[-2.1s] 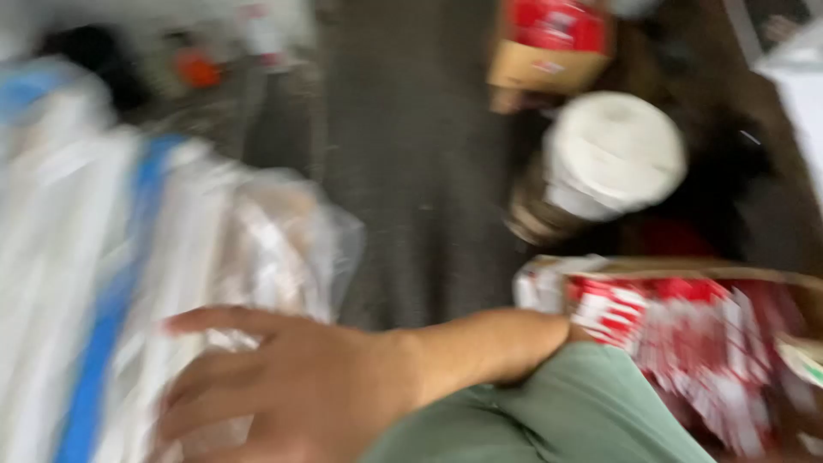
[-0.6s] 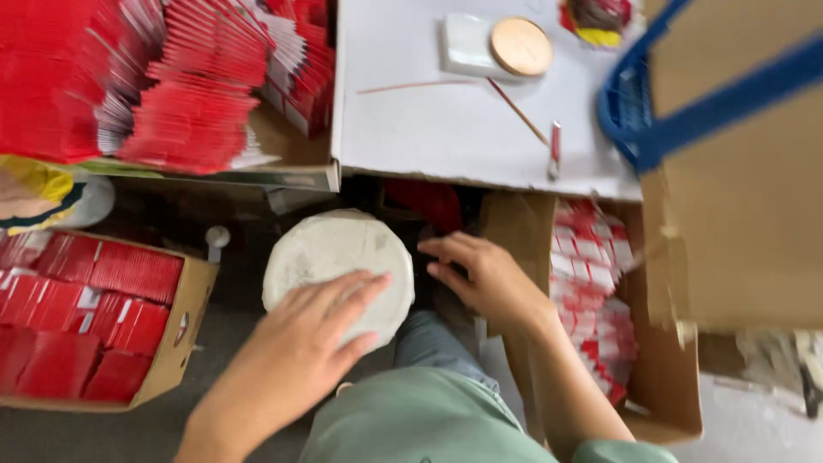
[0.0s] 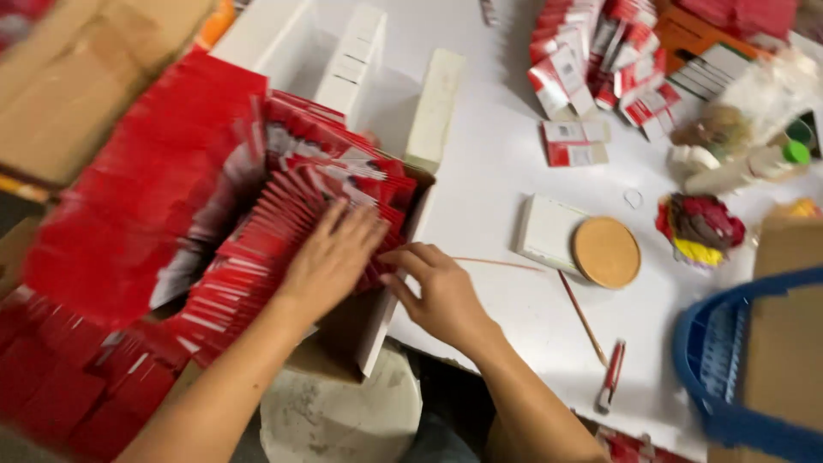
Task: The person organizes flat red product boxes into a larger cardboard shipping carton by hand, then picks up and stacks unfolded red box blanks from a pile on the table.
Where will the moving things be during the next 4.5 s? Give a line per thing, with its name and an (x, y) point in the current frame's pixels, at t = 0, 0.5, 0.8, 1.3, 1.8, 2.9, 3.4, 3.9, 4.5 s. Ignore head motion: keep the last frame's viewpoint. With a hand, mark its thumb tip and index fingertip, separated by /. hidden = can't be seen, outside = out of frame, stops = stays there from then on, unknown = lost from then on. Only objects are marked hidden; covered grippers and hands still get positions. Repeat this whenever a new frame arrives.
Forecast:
loose row of flat red boxes: (298, 229) (288, 230) (269, 226) (276, 207) (259, 208) (241, 211) (240, 199) (270, 188) (277, 166)
left hand: (365, 251)/(379, 217) (314, 206)/(303, 190) (304, 214)/(295, 201) (296, 269)/(282, 205) (300, 264)/(286, 210) (319, 235)/(309, 185) (236, 368)/(271, 243) (235, 262)/(295, 225) (245, 225)/(285, 183)
right hand: (387, 273)/(387, 258) (356, 299)/(360, 283) (256, 374)/(275, 283) (316, 291)/(365, 216) (373, 224)/(390, 154) (254, 155)/(271, 77) (248, 151)/(279, 93) (229, 144)/(257, 93) (351, 147)/(352, 145)

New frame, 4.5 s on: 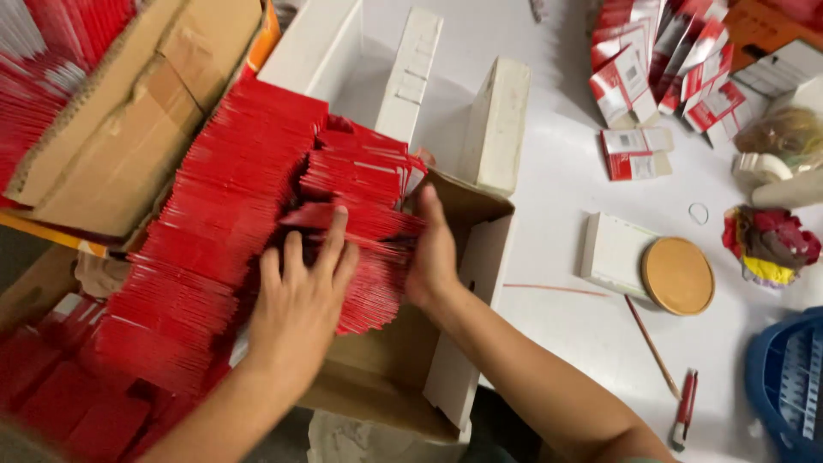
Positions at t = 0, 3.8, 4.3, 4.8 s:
loose row of flat red boxes: (356, 225) (326, 230) (346, 191) (382, 192)
small bundle of red box blanks: hidden (596, 91) (497, 189) (345, 339)
left hand: (320, 288)/(359, 239) (321, 303)/(344, 208) (313, 279)/(367, 189) (337, 324)/(376, 204)
right hand: (425, 192)/(415, 182) (597, 102)/(611, 78) unknown

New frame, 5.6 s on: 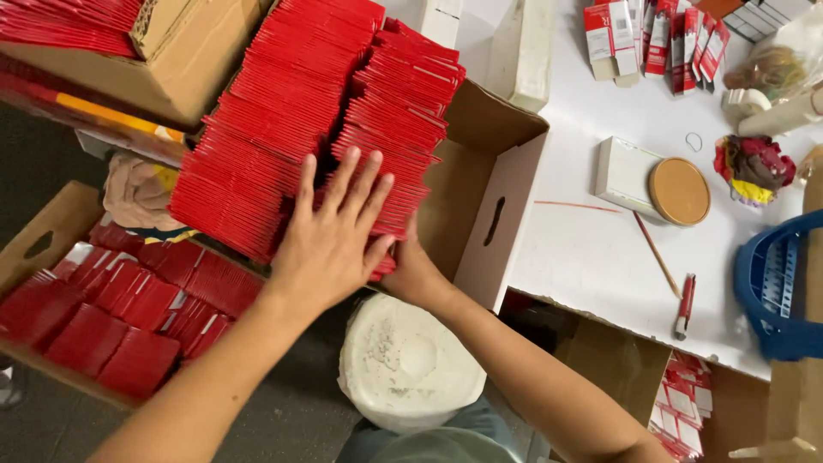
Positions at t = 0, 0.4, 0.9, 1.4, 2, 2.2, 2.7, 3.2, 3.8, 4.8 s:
loose row of flat red boxes: (392, 135) (398, 142) (399, 171) stops
stack of red and white box blanks: (653, 45) (653, 45) (653, 45) (653, 45) (620, 42) (616, 39) (623, 38) (642, 33) (619, 59) (630, 104)
left hand: (392, 242)/(392, 176) (392, 242)/(394, 177) (555, 181)/(564, 109) (672, 28)/outside (605, 34)/outside (606, 27)/(587, 3) (606, 19)/(593, 6) (642, 20)/(625, 16) (628, 67)/(611, 51) (664, 112)/(605, 67)
right hand: (365, 263)/(402, 193) (397, 261)/(396, 214) (622, 149)/(623, 133) (646, 82)/(644, 72) (664, 46)/(688, 30) (652, 38)/(668, 23) (676, 27)/(672, 25) (669, 47)/(689, 16) (631, 86)/(660, 53) (605, 122)/(597, 103)

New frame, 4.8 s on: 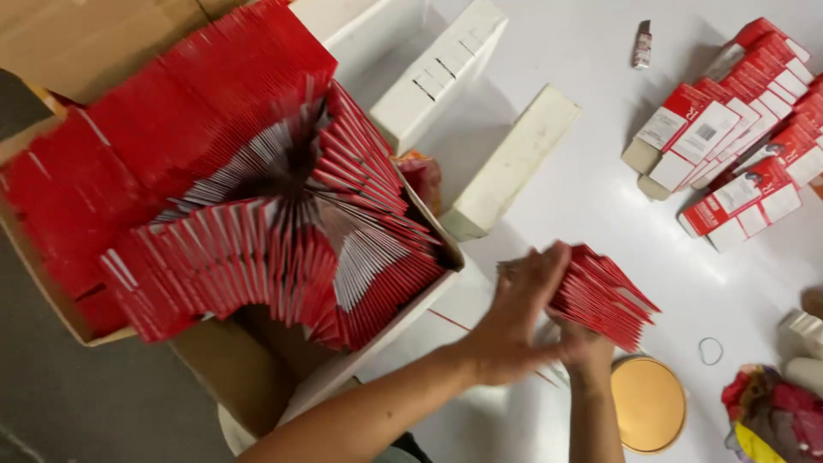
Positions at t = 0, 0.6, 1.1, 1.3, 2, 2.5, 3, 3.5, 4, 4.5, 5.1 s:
loose row of flat red boxes: (309, 238) (309, 238) (328, 217) (338, 219) (328, 229) (323, 237) (314, 229) (312, 227) (313, 227) (317, 223) (319, 221)
stack of red and white box blanks: (594, 298) (542, 401) (418, 443) (461, 448) (468, 363) (500, 337) (484, 289) (467, 315) (429, 334) stops
left hand: (578, 352)/(562, 248) (357, 384)/(378, 372) (424, 300)/(430, 289) (369, 341)/(392, 329) (320, 367)/(358, 357) (317, 353)/(369, 348) (320, 350)/(369, 335) (320, 351)/(370, 336) (324, 351)/(367, 336) (345, 340)/(380, 322) (341, 292)/(366, 259)
right hand: (562, 299)/(574, 269) (532, 433)/(551, 380) outside/(410, 413) outside/(466, 426) (470, 393)/(462, 350) (504, 350)/(512, 319) (476, 290)/(508, 277) (475, 303)/(565, 303) (469, 298)/(546, 299) (362, 278)/(402, 216) (333, 320)/(378, 235)

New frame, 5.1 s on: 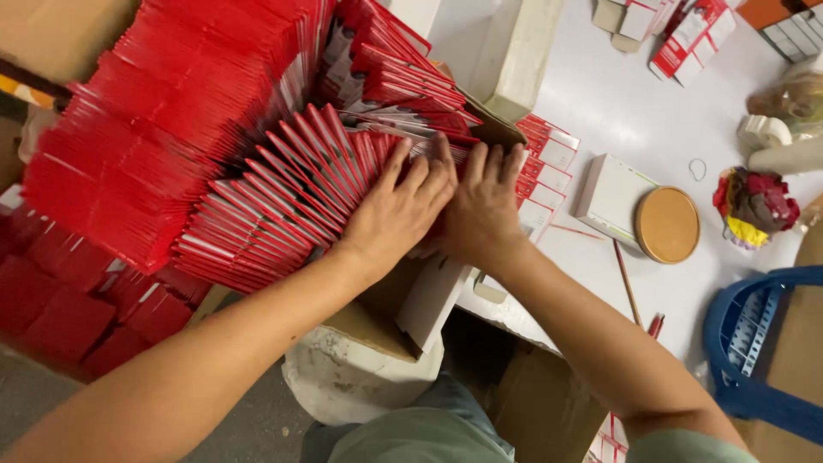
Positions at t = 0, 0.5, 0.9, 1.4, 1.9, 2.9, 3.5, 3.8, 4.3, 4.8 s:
loose row of flat red boxes: (354, 161) (326, 146) (319, 134) (320, 133) (318, 143) (319, 149) (325, 136) (317, 146) (327, 148) (333, 144)
left hand: (426, 206)/(442, 163) (400, 186)/(372, 108) (374, 161)/(360, 120) (420, 179)/(425, 150) (405, 158)/(419, 89) (415, 142)/(401, 32) (408, 98)/(408, 35) (408, 104)/(400, 34) (426, 76)/(439, 39) (409, 45)/outside
right hand: (420, 240)/(445, 135) (413, 183)/(386, 117) (379, 131)/(370, 101) (365, 127)/(376, 108) (441, 158)/(466, 112) (422, 50)/(431, 27) (385, 172)/(346, 178) (479, 127)/(454, 124) (462, 96)/(423, 72) (439, 82)/(400, 66)

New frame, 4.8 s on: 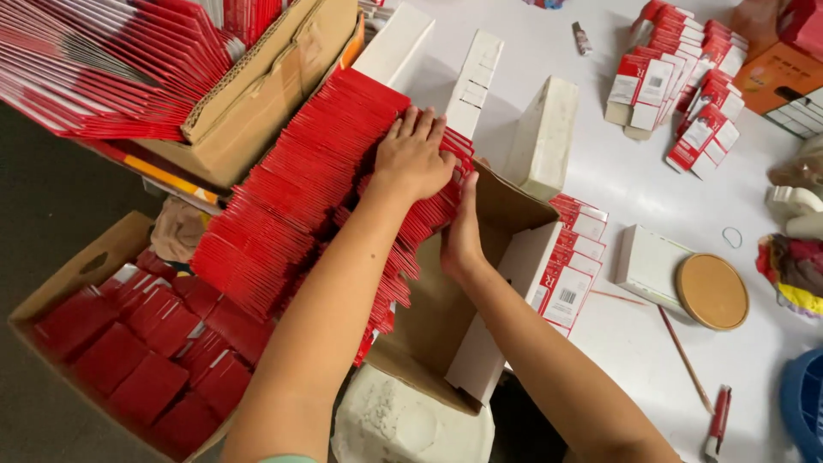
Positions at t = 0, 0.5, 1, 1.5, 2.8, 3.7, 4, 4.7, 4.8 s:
loose row of flat red boxes: (392, 225) (400, 232) (402, 224) (399, 230) (393, 248) (398, 243) (400, 240) (395, 245) (395, 246)
stack of red and white box blanks: (568, 264) (568, 264) (568, 264) (568, 264) (568, 264) (612, 235) (666, 276) (499, 108) (482, 105)
left hand: (453, 151)/(440, 114) (466, 146)/(446, 128) (450, 135)/(462, 113) (458, 147)/(443, 116) (457, 156)/(433, 157) stops
right hand: (478, 176)/(446, 165) (470, 175)/(467, 164) (483, 182)/(459, 163) (401, 272)/(405, 259) (572, 278)/(614, 262) (581, 254)/(600, 235) (597, 295)/(640, 275) (465, 160)/(493, 131) (456, 156)/(480, 131)

